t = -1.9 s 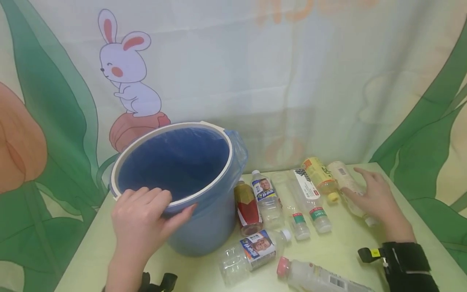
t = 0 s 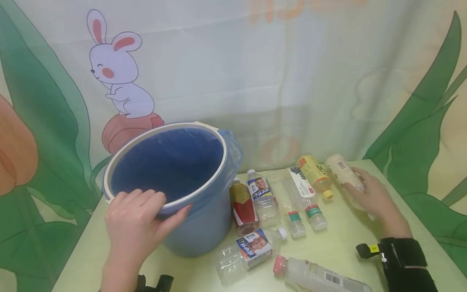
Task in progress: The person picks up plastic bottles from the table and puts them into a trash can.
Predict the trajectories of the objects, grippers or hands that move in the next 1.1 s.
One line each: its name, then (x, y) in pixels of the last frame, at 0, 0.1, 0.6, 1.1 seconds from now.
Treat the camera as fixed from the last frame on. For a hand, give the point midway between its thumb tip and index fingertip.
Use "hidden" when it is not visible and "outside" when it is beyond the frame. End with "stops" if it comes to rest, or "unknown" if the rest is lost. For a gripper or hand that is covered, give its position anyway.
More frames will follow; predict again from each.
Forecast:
cream label bottle: (350, 182) (351, 179) (341, 151) (293, 107)
right hand: (330, 171) (332, 168) (328, 144) (287, 112)

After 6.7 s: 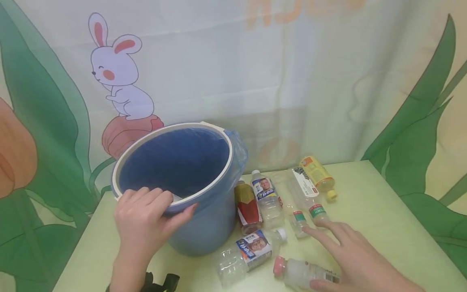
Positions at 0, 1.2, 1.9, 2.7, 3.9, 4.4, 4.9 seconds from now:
white bottle with pink cap: (316, 276) (314, 277) (315, 276) (315, 270) (305, 204) (288, 158) (233, 110)
right hand: (291, 242) (289, 264) (291, 266) (297, 257) (298, 197) (281, 159) (236, 118)

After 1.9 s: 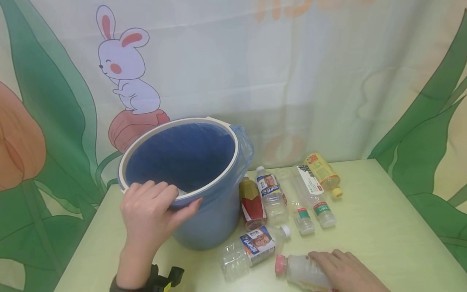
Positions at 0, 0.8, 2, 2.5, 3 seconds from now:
white bottle with pink cap: (318, 273) (319, 267) (312, 202) (295, 155) (240, 106)
right hand: (294, 262) (300, 254) (303, 195) (287, 156) (242, 114)

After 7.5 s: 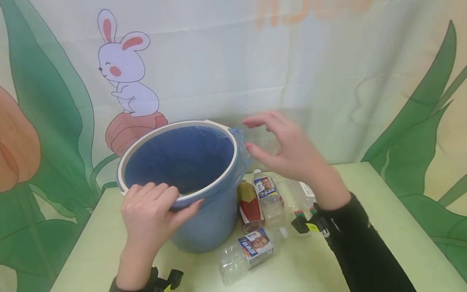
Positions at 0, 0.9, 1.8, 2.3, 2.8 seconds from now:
right hand: (240, 137) (308, 150) (302, 160) (304, 162) (307, 163)

